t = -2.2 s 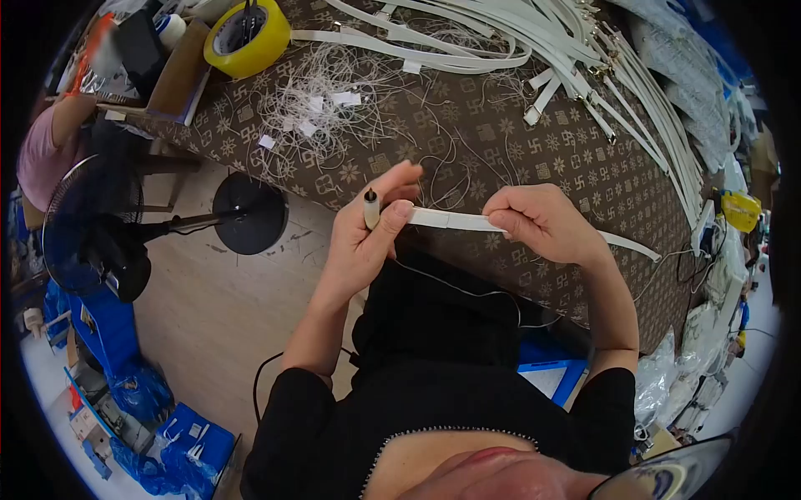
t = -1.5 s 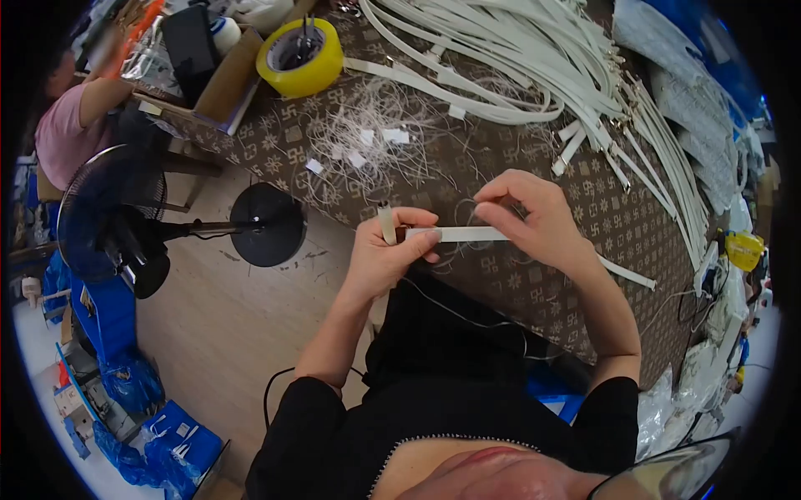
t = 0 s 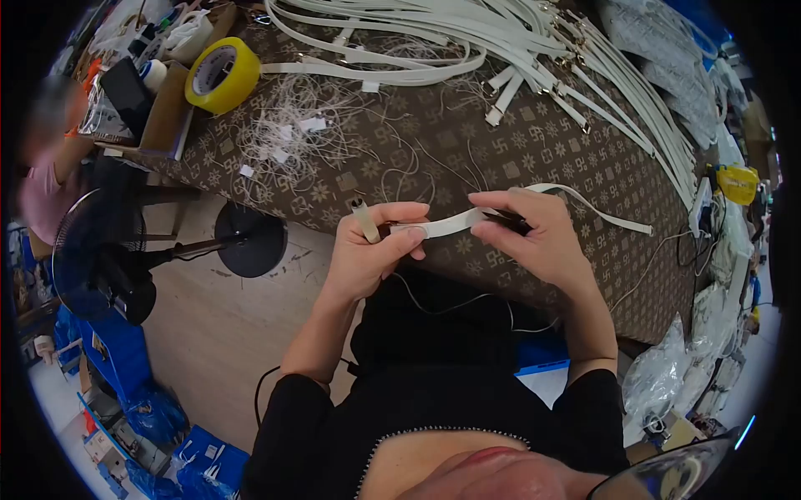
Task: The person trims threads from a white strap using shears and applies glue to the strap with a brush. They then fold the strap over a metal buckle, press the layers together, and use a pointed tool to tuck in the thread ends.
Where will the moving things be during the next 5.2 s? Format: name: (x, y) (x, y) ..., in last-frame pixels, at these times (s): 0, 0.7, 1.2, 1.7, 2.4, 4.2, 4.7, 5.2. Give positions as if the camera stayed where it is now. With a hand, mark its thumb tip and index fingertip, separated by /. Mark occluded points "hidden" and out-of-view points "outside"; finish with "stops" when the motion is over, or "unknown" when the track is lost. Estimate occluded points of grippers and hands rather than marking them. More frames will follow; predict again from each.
white strap with metal end rings: (536, 189) (581, 240) (584, 239) (589, 241) (594, 238) hidden (593, 242) (591, 246)
corded pen-shaped pointed tool: (369, 227) (455, 261) (460, 270) (466, 278) (470, 282) hidden (469, 287) (465, 274)
black thread snips: (507, 221) (546, 279) (539, 274) (541, 278) (539, 275) (541, 279) (570, 268) (575, 276)
left hand: (416, 228)/(421, 205) (492, 263)/(495, 234) (494, 272)/(501, 245) (499, 280)/(508, 253) (502, 282)/(509, 257) unknown
right hand: (479, 231)/(480, 195) (529, 278)/(545, 261) (523, 273)/(540, 260) (525, 278)/(541, 265) (527, 277)/(544, 266) (531, 282)/(545, 270) (552, 274)/(569, 257) (557, 256)/(553, 253)

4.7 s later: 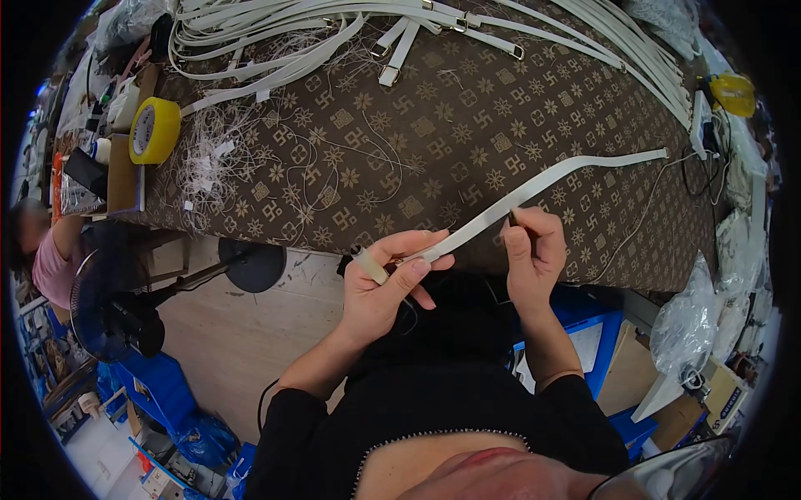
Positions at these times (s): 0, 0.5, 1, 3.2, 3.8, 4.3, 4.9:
corded pen-shaped pointed tool: (377, 271) (372, 257) (372, 247) (382, 277) (378, 264) (372, 252) (376, 279)
black thread snips: (514, 225) (524, 234) (501, 242) (482, 251) (503, 262) (537, 230) (502, 252)
left hand: (418, 262)/(424, 230) (410, 251)/(422, 223) (410, 243)/(419, 215) (424, 265)/(430, 232) (417, 257)/(424, 226) (410, 245)/(420, 217) (420, 265)/(425, 230)
right hand: (490, 237)/(509, 211) (491, 213)/(488, 210) (464, 236)/(468, 217) (468, 253)/(480, 243) (466, 247)/(474, 222) (506, 208)/(505, 209) (473, 253)/(494, 231)

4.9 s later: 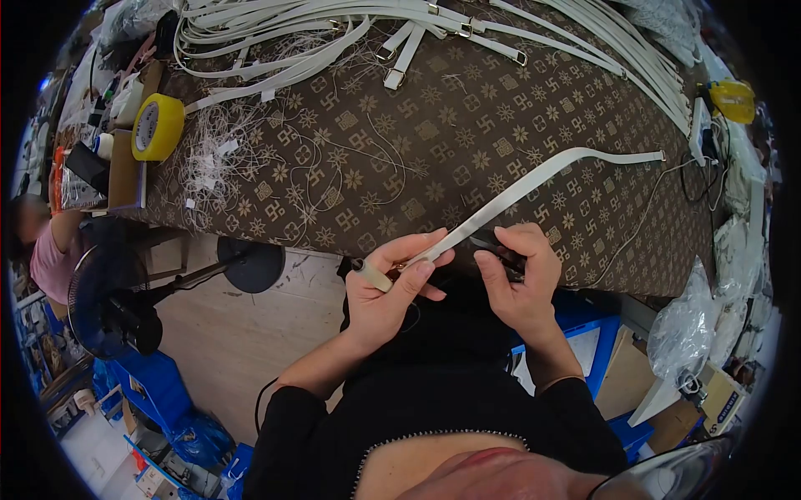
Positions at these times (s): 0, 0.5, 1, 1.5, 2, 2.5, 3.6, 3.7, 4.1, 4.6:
white strap with metal end rings: (532, 180) (532, 175) (531, 173) (532, 172) (533, 168) (524, 156) (518, 142) (509, 140) (507, 144) (474, 159)
corded pen-shaped pointed tool: (379, 280) (387, 291) (388, 292) (391, 295) (395, 297) (401, 303) (407, 300) (406, 294) (391, 281) (246, 212)
black thread snips: (503, 255) (491, 256) (491, 255) (488, 254) (486, 254) (479, 257) (517, 267) (519, 266) (503, 262) (580, 225)
left hand: (423, 266)/(429, 232) (434, 277)/(439, 236) (433, 280)/(440, 241) (435, 281)/(442, 240) (438, 282)/(444, 243) (441, 285)/(444, 245) (443, 283)/(441, 241) (439, 278)/(438, 236) (420, 261)/(419, 223) (271, 194)/(271, 174)
right hand: (475, 255)/(496, 234) (469, 260)/(488, 242) (469, 259)/(490, 241) (470, 258)/(487, 240) (470, 260)/(487, 242) (471, 260)/(486, 246) (500, 252)/(516, 240) (503, 250)/(521, 237) (481, 260)/(507, 233) (581, 209)/(590, 194)

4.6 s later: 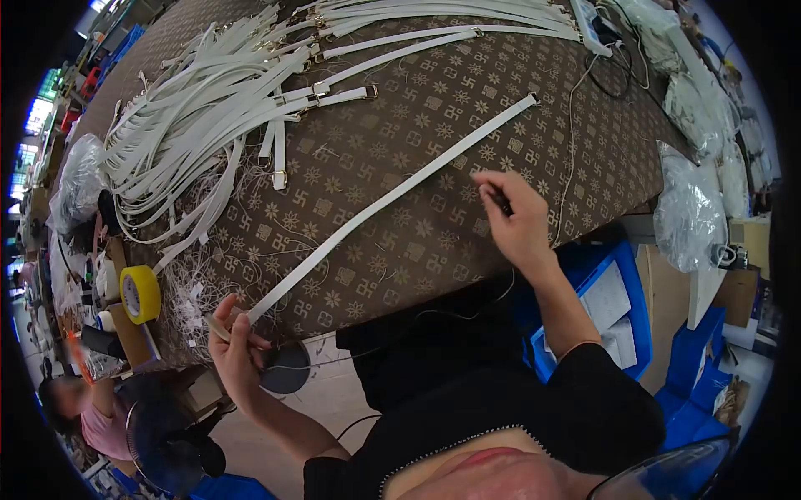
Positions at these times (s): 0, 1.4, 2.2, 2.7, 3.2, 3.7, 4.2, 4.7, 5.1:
white strap with metal end rings: (392, 196) (433, 35) (450, 31) stops
white strap with gold buckle: (369, 64) (369, 64) (369, 64) (369, 64) (369, 64) (369, 64) (369, 64) (369, 64) (395, 65)
corded pen-shaped pointed tool: (227, 335) (259, 85) (232, 384) (204, 347) (405, 219) (413, 192) (393, 209) (545, 140) (588, 141)
black thread snips: (501, 201) (576, 31) (124, 284) stops
left hand: (236, 315)/(232, 299) (290, 71)/(295, 66) (226, 370)/(224, 357) (183, 339)/(191, 303) (373, 188)/(397, 143) (395, 163)/(410, 133) (374, 185)/(402, 157) (396, 98)/(382, 79) (396, 65)/(385, 62)
right hand: (485, 191)/(481, 173) (566, 24)/(563, 14) (108, 296)/(115, 289) (315, 408)/(317, 406) (434, 261)/(425, 201) (442, 211)/(420, 174) (438, 218)/(417, 203) (563, 150)/(542, 134) (610, 161)/(597, 140)

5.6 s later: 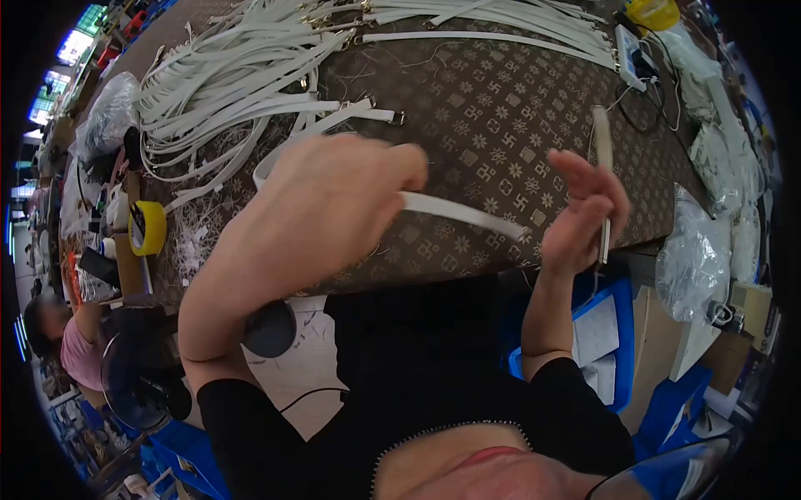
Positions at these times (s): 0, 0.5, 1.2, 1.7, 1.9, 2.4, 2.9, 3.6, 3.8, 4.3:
white strap with gold buckle: (265, 169) (268, 242) (286, 257) (266, 259) (265, 259) (266, 263) (266, 266) (265, 267) (264, 273) (265, 276)
corded pen-shaped pointed tool: (606, 181) (445, 210) (449, 204) (451, 203) (449, 203) (448, 204) (449, 205) (450, 204) (458, 206) (460, 216)
left hand: (397, 194)/(399, 179) (341, 234)/(341, 230) (292, 236)/(275, 221) (385, 246)/(380, 235) (383, 244)/(381, 239) (377, 247)/(371, 241) (385, 252)/(380, 240) (370, 248)/(367, 233) (369, 256)/(369, 242) (364, 267)/(371, 253)
right hand: (601, 208)/(595, 164) (441, 228)/(433, 210) (456, 217)/(443, 203) (455, 217)/(443, 202) (452, 217)/(440, 203) (451, 217)/(440, 202) (453, 219)/(441, 204) (454, 219)/(442, 204) (463, 227)/(449, 207) (471, 243)/(456, 222)

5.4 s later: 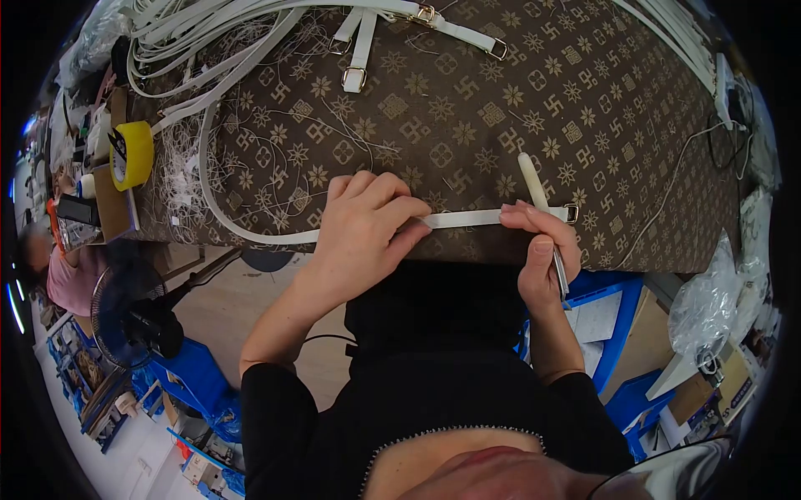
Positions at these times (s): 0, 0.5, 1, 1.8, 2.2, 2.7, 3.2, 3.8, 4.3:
white strap with gold buckle: (275, 239) (269, 239) (267, 229) (277, 220) (260, 229) (278, 231) stops
corded pen-shaped pointed tool: (542, 211) (558, 216) (530, 182) (533, 171) stops
black thread snips: (119, 147) (119, 147) (119, 147) (119, 147) (120, 145) (412, 263) (420, 244) (421, 236) (432, 226)
left hand: (416, 228)/(421, 214) (415, 223)/(420, 213) (416, 206)/(420, 195) (127, 201)/(122, 195) (114, 137)/(112, 138) (423, 271)/(414, 256) (428, 250)/(414, 245) (432, 245)/(418, 241) (440, 236)/(424, 228)
right hand: (536, 238)/(523, 208) (547, 241)/(538, 205) (521, 200)/(511, 168) (535, 186)/(521, 158) (523, 187)/(514, 162) stops

